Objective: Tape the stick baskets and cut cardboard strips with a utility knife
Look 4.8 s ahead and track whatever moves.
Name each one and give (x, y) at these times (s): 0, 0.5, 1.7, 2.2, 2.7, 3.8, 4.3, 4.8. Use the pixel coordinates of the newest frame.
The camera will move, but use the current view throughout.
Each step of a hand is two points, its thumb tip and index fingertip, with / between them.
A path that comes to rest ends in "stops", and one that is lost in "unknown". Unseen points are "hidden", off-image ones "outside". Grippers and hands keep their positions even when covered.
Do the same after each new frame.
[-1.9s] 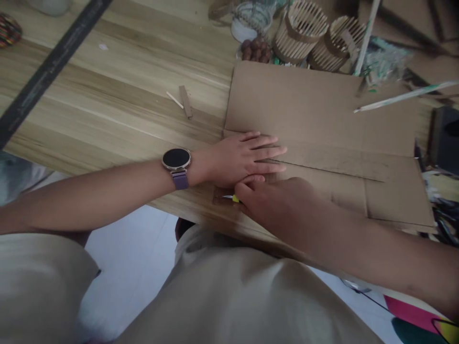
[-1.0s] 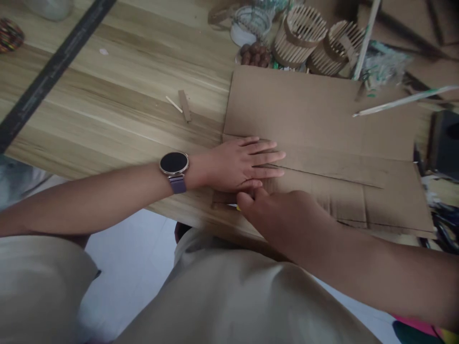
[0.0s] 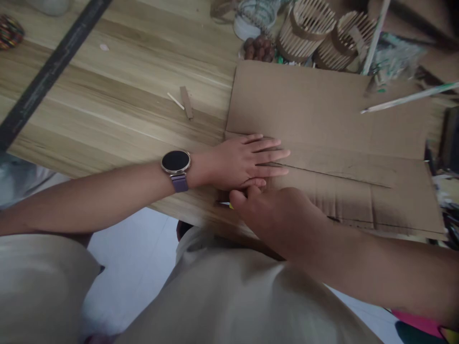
large cardboard sheet: (330, 146) (331, 146) (339, 159) (346, 161) (344, 164) (344, 164) (318, 162) (353, 160)
yellow and black utility knife: (230, 204) (236, 204) (435, 213) (441, 204) (437, 195) (383, 269) stops
round stick basket: (305, 30) (305, 30) (305, 30) (305, 30) (318, 17) outside (174, 81) (162, 72)
round stick basket: (346, 41) (346, 41) (346, 41) (346, 41) (346, 41) outside (207, 60) (215, 29)
long cardboard strip: (313, 162) (313, 162) (313, 162) (313, 162) (313, 162) (313, 162) (313, 162) (333, 169)
left hand: (264, 183)/(285, 173) (261, 181)/(284, 173) (248, 153)/(248, 123) (240, 105)/(218, 102) (311, 47)/(320, 40) outside (187, 86)/(184, 92) (272, 165)/(270, 153)
right hand: (259, 205)/(246, 200) (267, 201)/(250, 198) (409, 179)/(412, 170) (427, 172)/(425, 181) (427, 175)/(412, 172) (412, 221)/(374, 212) (436, 197)/(419, 200) outside/(449, 213)

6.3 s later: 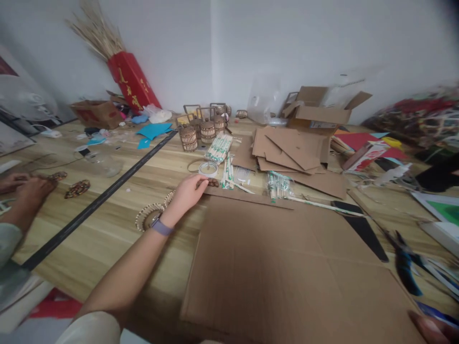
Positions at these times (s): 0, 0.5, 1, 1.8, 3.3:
large cardboard sheet: hidden (273, 277) (309, 217) (277, 199) (261, 213)
long cardboard strip: (247, 198) (235, 200) stops
left hand: (206, 182)/(209, 182) (203, 234)/(205, 210) (204, 199)/(215, 183) (208, 213)/(209, 192) (255, 252)/(252, 262)

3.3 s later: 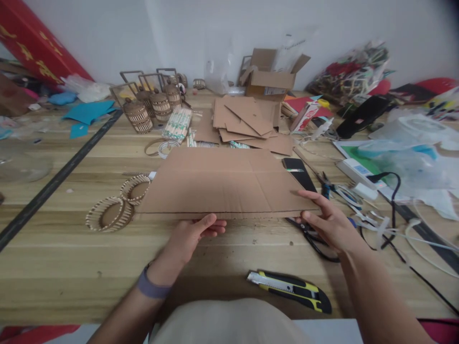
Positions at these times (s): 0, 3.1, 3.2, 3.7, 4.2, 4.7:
large cardboard sheet: (222, 180) (239, 145) (230, 160) (261, 171) (225, 191) (206, 195)
round stick basket: (108, 215) hidden hidden (106, 211) (76, 217) (83, 221)
round stick basket: (136, 189) hidden hidden (144, 189) (114, 190) (112, 192)
left hand: (219, 215)/(220, 223) (238, 140)/(204, 148) (225, 161)/(206, 163) (136, 205)/(133, 195) (107, 201)/(110, 205) (175, 224)/(170, 209)
right hand: (299, 211)/(296, 193) (348, 159)/(307, 133) unknown

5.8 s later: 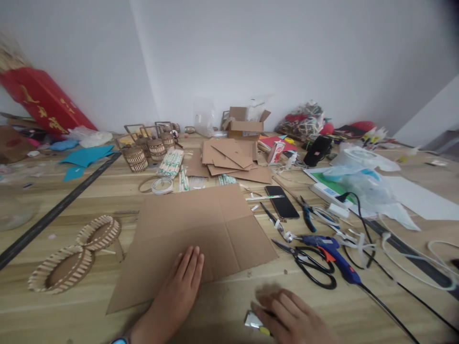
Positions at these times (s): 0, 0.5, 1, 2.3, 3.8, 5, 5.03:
large cardboard sheet: (194, 239) (191, 241) (188, 244) (187, 240) (192, 231) (196, 230) (195, 230)
yellow and black utility knife: (265, 328) (308, 305) (299, 288) (316, 265) (303, 288) (298, 277) (298, 277)
left hand: (189, 278)/(203, 255) (188, 279)/(204, 257) (183, 280)/(202, 260) (194, 292)/(205, 263) (255, 287)/(268, 267) (235, 264)/(243, 247) (235, 263)/(244, 247)
right hand: (266, 324)/(250, 301) (308, 308)/(290, 297) (295, 280)/(286, 278) (322, 286)/(319, 269) (305, 303)/(297, 280) (298, 289)/(290, 266) (296, 289)/(289, 266)

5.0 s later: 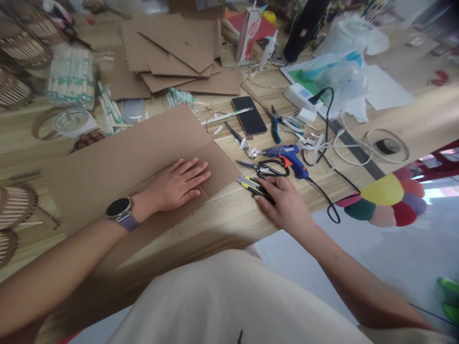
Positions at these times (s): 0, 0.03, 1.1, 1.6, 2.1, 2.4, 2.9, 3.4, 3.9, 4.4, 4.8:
large cardboard sheet: (143, 172) (143, 173) (148, 174) (148, 174) (148, 175) (148, 176) (152, 175) (151, 180) stops
yellow and black utility knife: (257, 188) (256, 188) (247, 198) (241, 202) (237, 210) (233, 210) (224, 219) (228, 210) (226, 213) (222, 222) (220, 227)
left hand: (198, 192)/(208, 175) (199, 191)/(208, 174) (204, 176)/(211, 165) (202, 173)/(209, 166) (203, 173)/(209, 166) (203, 173)/(210, 165) (203, 173)/(209, 166) (172, 195)/(183, 178) (162, 207)/(174, 186) stops
right hand: (256, 195)/(252, 179) (255, 195)/(251, 179) (247, 204)/(243, 187) (243, 210)/(238, 193) (238, 216)/(233, 198) (235, 219)/(230, 201) (228, 226)/(224, 208) (229, 218)/(223, 200) (228, 221)/(222, 203) (223, 228)/(218, 210) (222, 235)/(217, 214)

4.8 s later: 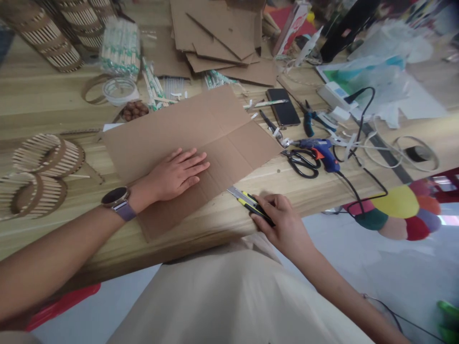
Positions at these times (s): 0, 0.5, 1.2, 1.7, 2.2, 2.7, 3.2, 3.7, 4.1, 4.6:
large cardboard sheet: (192, 153) (193, 152) (194, 151) (196, 151) (198, 151) (201, 148) (203, 151) stops
yellow and black utility knife: (252, 205) (247, 208) (237, 216) (231, 218) (223, 223) (218, 224) (221, 225) (221, 225) (219, 229) (210, 233)
left hand: (199, 177)/(208, 165) (199, 177)/(209, 164) (199, 177)/(209, 164) (200, 176)/(209, 164) (200, 176)/(209, 163) (201, 175)/(211, 163) (199, 175)/(207, 160) (179, 194)/(192, 176) stops
right hand: (254, 212)/(248, 194) (248, 215)/(245, 197) (238, 222)/(236, 202) (233, 225)/(228, 205) (227, 229)/(221, 211) (221, 230)/(214, 213) (224, 232)/(216, 212) (225, 234)/(217, 211) (222, 237)/(215, 215) (216, 239)/(207, 221)

